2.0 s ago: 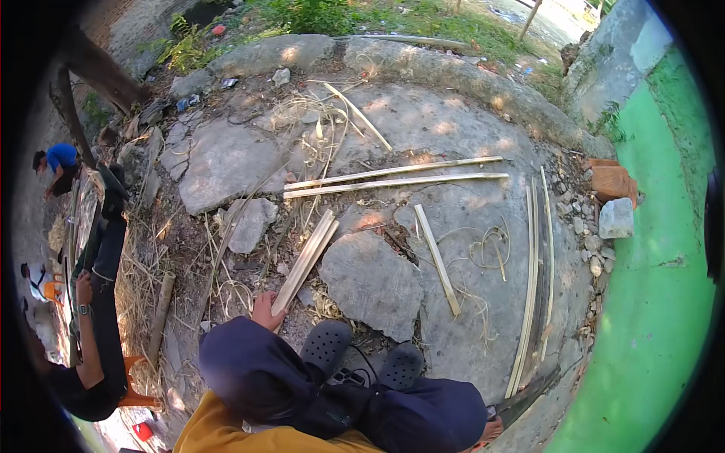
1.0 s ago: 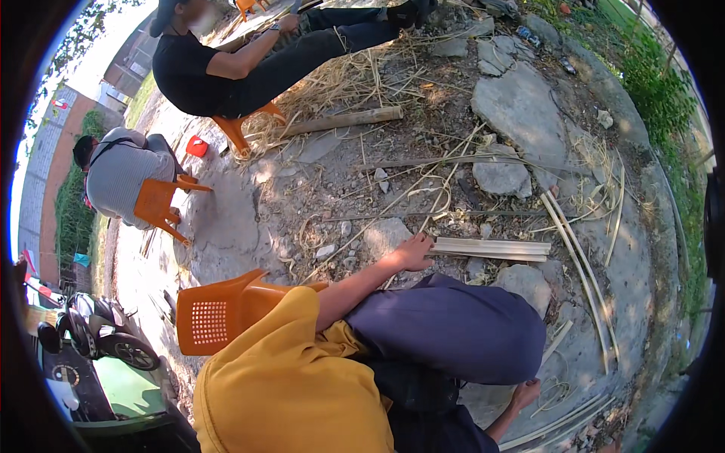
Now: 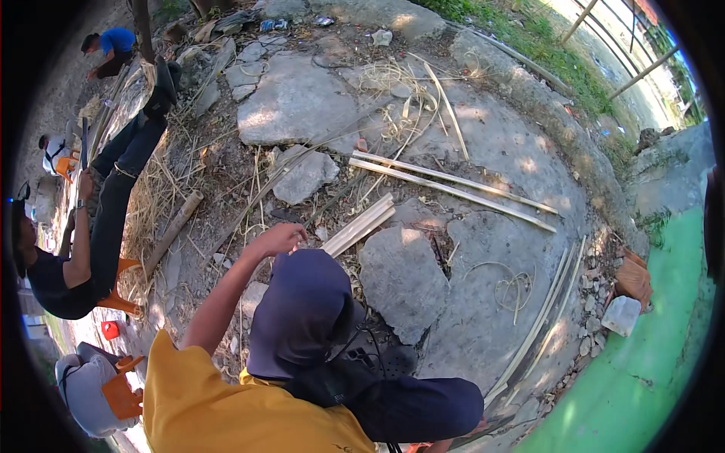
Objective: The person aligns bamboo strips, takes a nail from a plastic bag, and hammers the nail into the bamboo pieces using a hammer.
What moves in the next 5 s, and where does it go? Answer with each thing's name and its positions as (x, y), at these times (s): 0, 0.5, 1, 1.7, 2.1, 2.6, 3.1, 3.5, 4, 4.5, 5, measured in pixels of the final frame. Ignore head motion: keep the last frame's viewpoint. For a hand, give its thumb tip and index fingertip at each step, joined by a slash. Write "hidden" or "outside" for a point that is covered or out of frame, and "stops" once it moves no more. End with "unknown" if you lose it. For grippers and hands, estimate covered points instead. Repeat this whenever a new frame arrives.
left hand: (303, 239)/(305, 234) (250, 302)/(251, 304) outside outside outside (147, 444)/(163, 446) (126, 437)/(138, 436) (118, 424)/(128, 425) (108, 422)/(117, 425) (98, 418)/(108, 422) (97, 413)/(106, 417)
right hand: (482, 405)/(490, 404) (525, 395)/(528, 385) (521, 404)/(510, 391) (256, 273)/(257, 263) (127, 229)/(135, 228) (86, 241)/(93, 240) (41, 302)/(45, 303) (43, 313)/(47, 314) (57, 291)/(59, 283) (60, 284)/(61, 272) (63, 278)/(69, 273)

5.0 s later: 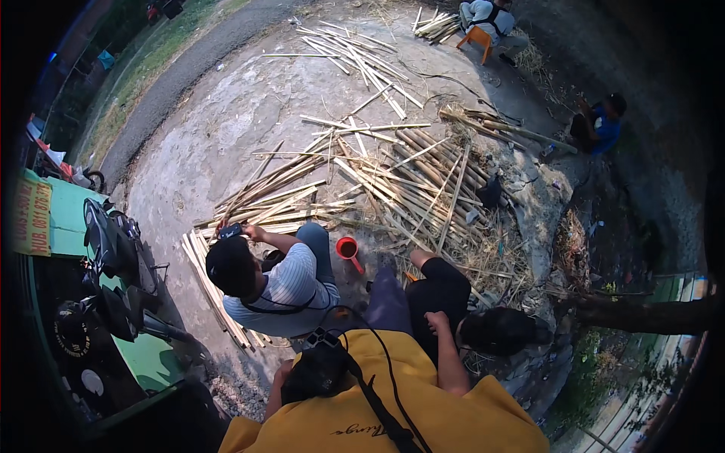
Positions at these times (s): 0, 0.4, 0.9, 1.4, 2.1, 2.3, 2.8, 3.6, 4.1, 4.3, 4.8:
left hand: (299, 357)/(299, 359) (307, 343)/(307, 345) (308, 303)/(307, 307) (322, 219)/(317, 224) (324, 124)/(321, 131) (325, 108)/(324, 115) (350, 110)/(347, 114) (470, 104)/(467, 106) (519, 117)/(517, 119) (525, 119)/(523, 122) (517, 117)/(513, 117)
right hand: (424, 314)/(429, 317) (423, 300)/(428, 306) (427, 292)/(429, 297) (425, 286)/(425, 292) (447, 184)/(447, 189) (449, 181)/(452, 187) (445, 209)/(445, 216) (441, 213)/(439, 216) (500, 237)/(499, 241) (504, 204)/(504, 209) (476, 166)/(473, 170)

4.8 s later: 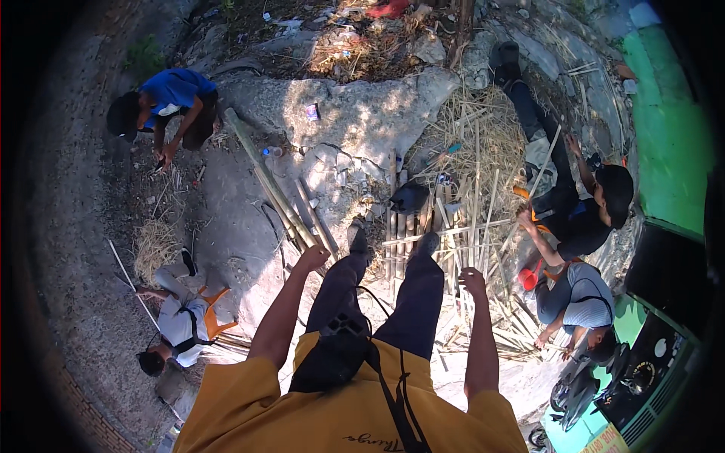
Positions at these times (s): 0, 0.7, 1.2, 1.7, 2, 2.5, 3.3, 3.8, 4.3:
black plastic bag: (409, 197) (415, 202) (419, 212) (377, 235) (368, 242) (368, 242) (363, 250) (358, 251) (353, 253)
hammer with teal handle: (445, 155) (445, 155) (445, 155) (445, 155) (445, 155) (452, 158) (472, 205) (461, 365) (388, 402)
left hand: (328, 250)/(326, 250) (352, 232)/(351, 230) (379, 222)/(373, 231) (374, 237)/(377, 239) (359, 244)/(358, 245) (364, 246)/(366, 247) (354, 246)/(355, 248) (346, 224)/(348, 227) (381, 251)/(380, 256)
right hand: (461, 269)/(460, 265) (406, 205)/(408, 216) (422, 219)/(421, 222) (383, 250)/(390, 252) (433, 193)/(431, 192) (442, 160)/(448, 164) (460, 199)/(461, 197) (455, 347)/(455, 338) (388, 389)/(392, 384)

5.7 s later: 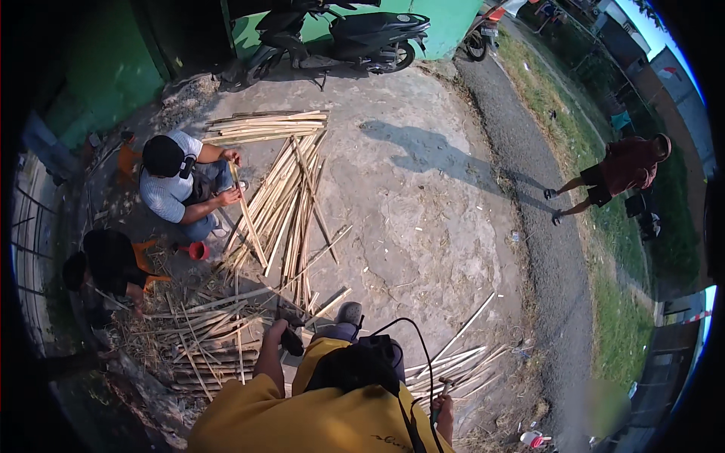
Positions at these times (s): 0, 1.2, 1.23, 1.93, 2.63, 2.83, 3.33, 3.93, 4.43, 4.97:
black plastic bag: (290, 331) (372, 250) (369, 241) (366, 180) (305, 118) (277, 119) (215, 124) (162, 133) (138, 128) (103, 173)
hammer with teal handle: (439, 402) (429, 94) (424, 87) (327, 51) (252, 43) (227, 44) (177, 60) (180, 74) (119, 90) (105, 114)
left hand: (285, 321)/(286, 324) (362, 252)/(363, 252) (362, 247)/(362, 246) (357, 185)/(362, 186) (311, 115)/(317, 115) (289, 110)/(294, 110) (222, 118)/(227, 118) (165, 130)/(170, 129) (140, 127)/(143, 125) (102, 175)/(106, 178)
right hand: (441, 390)/(442, 395) (429, 101)/(432, 104) (423, 96)/(427, 99) (331, 64)/(331, 66) (259, 56)/(261, 56) (235, 56)/(237, 58) (187, 67)/(188, 70) (189, 80)/(190, 78) (126, 97)/(128, 98) (113, 116)/(115, 117)

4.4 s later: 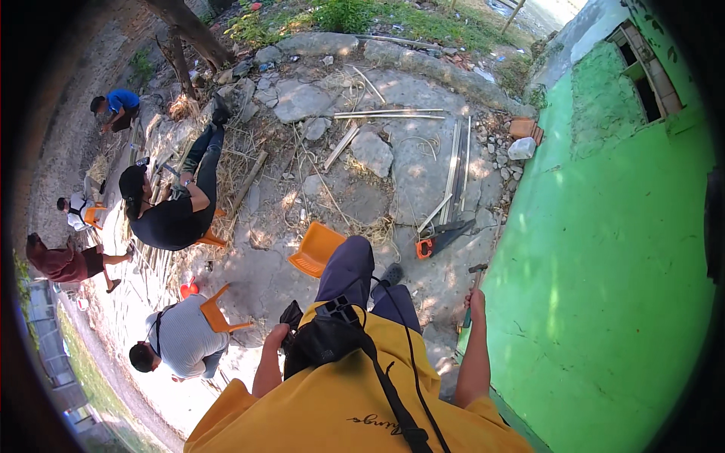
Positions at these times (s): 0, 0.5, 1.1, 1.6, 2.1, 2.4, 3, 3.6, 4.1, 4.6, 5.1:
bundle of short bamboo strips: (341, 146) (341, 146) (341, 146) (341, 146) (341, 146) (341, 146) (347, 151) (351, 140) (395, 132) (418, 170) (410, 170)
black plastic bag: (290, 320) (293, 206) (359, 133) (413, 164) (412, 176) (415, 173) (417, 176) (424, 179) stops
hammer with teal handle: (473, 294) (460, 224) (447, 195) (434, 184) (425, 188) (408, 174) stops
left hand: (287, 326)/(290, 330) (297, 200)/(292, 206) (359, 135)/(352, 138) (414, 167)/(411, 168) (417, 175)/(412, 172) (375, 130)/(371, 125) (336, 171)/(330, 160) (337, 160)/(333, 157) (380, 158)/(385, 154) (366, 155)/(367, 155) (363, 156)/(365, 158)
right hand: (470, 286)/(466, 289) (463, 232)/(460, 235) (445, 209)/(449, 209) (433, 198)/(439, 196) (430, 204)/(436, 200) (435, 172)/(437, 166) (415, 179)/(415, 172) (411, 167)/(412, 162) (392, 134)/(395, 134) (418, 168)/(427, 168) (416, 173)/(421, 172)

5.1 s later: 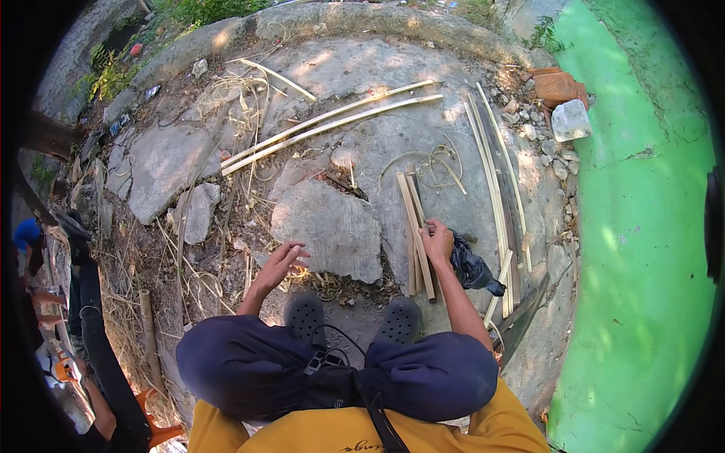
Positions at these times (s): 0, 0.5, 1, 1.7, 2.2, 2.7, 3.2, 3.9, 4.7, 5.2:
bundle of short bamboo strips: (417, 236) (417, 238) (402, 232) stops
dark bamboo strip: hidden hidden (426, 209) (332, 220) (345, 221) (343, 224) (334, 186) (320, 197) (322, 195) (339, 236)
tan bamboo strip: hidden hidden (440, 208) (357, 225) (353, 221) (350, 219) (344, 179) (329, 192) (331, 191) (345, 234)
left hand: (298, 245)/(305, 243) (298, 249)/(306, 250) (317, 246)/(322, 244) (338, 246)/(344, 237) (339, 248)/(350, 241) (334, 241)/(353, 243) (318, 172)/(324, 144) (313, 170)/(333, 141) (321, 183)/(333, 151) (343, 235)/(347, 223)
right hand: (421, 227)/(429, 219) (418, 228)/(427, 225) (430, 200)/(438, 192) (355, 206)/(354, 195) (341, 208)/(346, 206) (349, 202)/(352, 201) (344, 181)/(343, 173) (333, 190)/(336, 184) (334, 188)/(333, 182) (347, 209)/(353, 197)

